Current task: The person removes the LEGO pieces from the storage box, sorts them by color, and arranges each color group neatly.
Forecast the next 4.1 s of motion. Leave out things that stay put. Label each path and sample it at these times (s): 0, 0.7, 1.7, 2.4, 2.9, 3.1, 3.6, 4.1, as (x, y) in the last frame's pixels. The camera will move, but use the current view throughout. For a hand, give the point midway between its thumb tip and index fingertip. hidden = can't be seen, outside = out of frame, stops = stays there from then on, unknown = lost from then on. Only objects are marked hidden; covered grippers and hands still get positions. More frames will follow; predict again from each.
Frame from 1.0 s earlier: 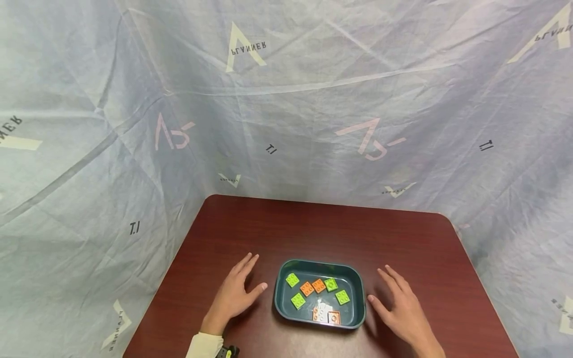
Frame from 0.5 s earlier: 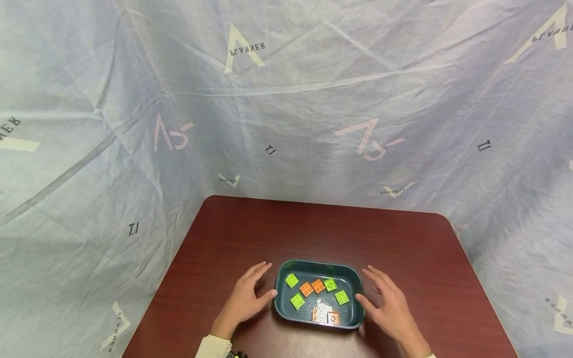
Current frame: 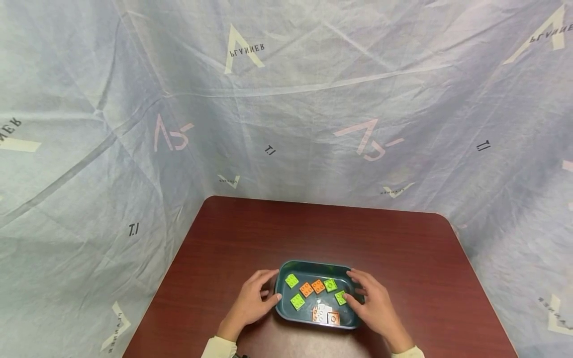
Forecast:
orange square LEGO piece: (318, 286) (318, 286) (318, 286) (317, 287) (317, 286) (318, 286) (320, 284) (317, 274)
right hand: (347, 286) (325, 284) (313, 287) (313, 289) (315, 287) (316, 286) (318, 284) (314, 276)

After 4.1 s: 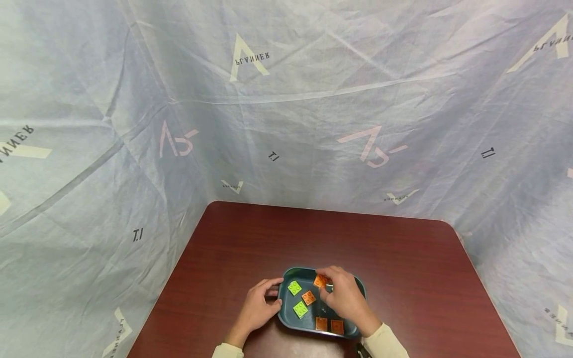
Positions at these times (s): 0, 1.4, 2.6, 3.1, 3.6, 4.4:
orange square LEGO piece: (321, 281) (307, 250) (302, 240) stops
right hand: (318, 283) (306, 251) (301, 241) (302, 237) stops

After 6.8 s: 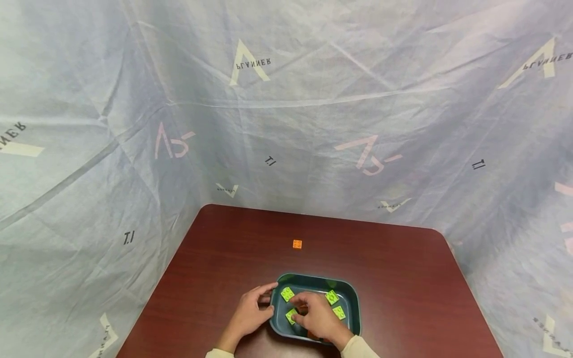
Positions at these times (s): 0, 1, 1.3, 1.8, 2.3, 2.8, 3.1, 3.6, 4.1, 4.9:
lime green square LEGO piece: (292, 316) (291, 317) (290, 319) (288, 321) (286, 322) (287, 315) (290, 309) (294, 296) (295, 282) (296, 264)
right hand: (290, 312) (287, 315) (287, 317) (287, 322) (284, 325) (285, 318) (286, 311) (291, 298) (292, 284) (295, 265)

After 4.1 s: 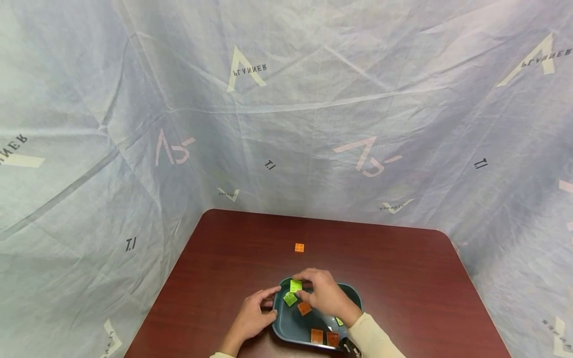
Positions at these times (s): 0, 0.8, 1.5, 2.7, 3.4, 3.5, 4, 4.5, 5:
lime green square LEGO piece: (296, 285) (297, 267) (297, 260) stops
right hand: (294, 287) (296, 268) (297, 261) (300, 263) (298, 262) (298, 262) (299, 257) stops

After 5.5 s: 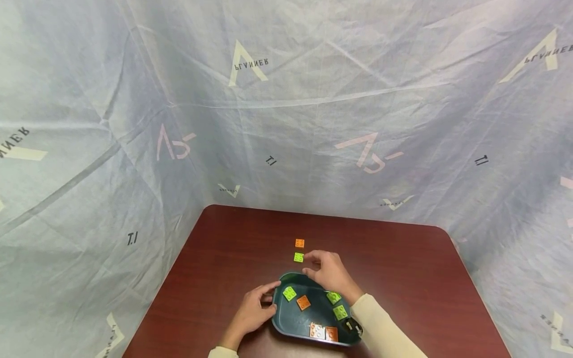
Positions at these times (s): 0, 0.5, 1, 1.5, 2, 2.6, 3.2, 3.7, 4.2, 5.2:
lime green square LEGO piece: (334, 296) (334, 296) (334, 296) (334, 296) (332, 294) (326, 292) (324, 294) (322, 297) (321, 295) (323, 285)
right hand: (303, 266) (310, 276) (318, 287) (324, 290) (325, 293) (323, 294) (322, 292) (320, 298) (320, 295) (324, 286)

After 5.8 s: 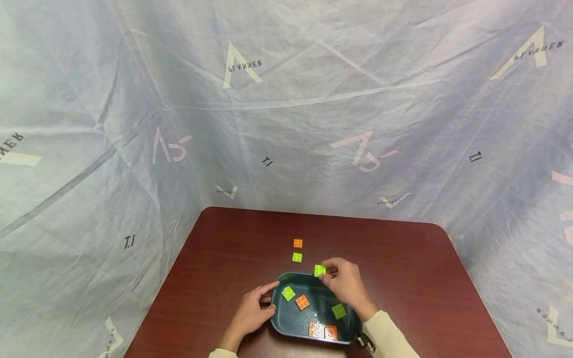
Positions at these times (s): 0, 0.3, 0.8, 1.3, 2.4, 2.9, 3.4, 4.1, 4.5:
lime green square LEGO piece: (320, 271) (319, 264) (317, 258) (315, 256) (313, 258) stops
right hand: (321, 272) (320, 267) (320, 259) (318, 257) (316, 260) (314, 260) (313, 259) stops

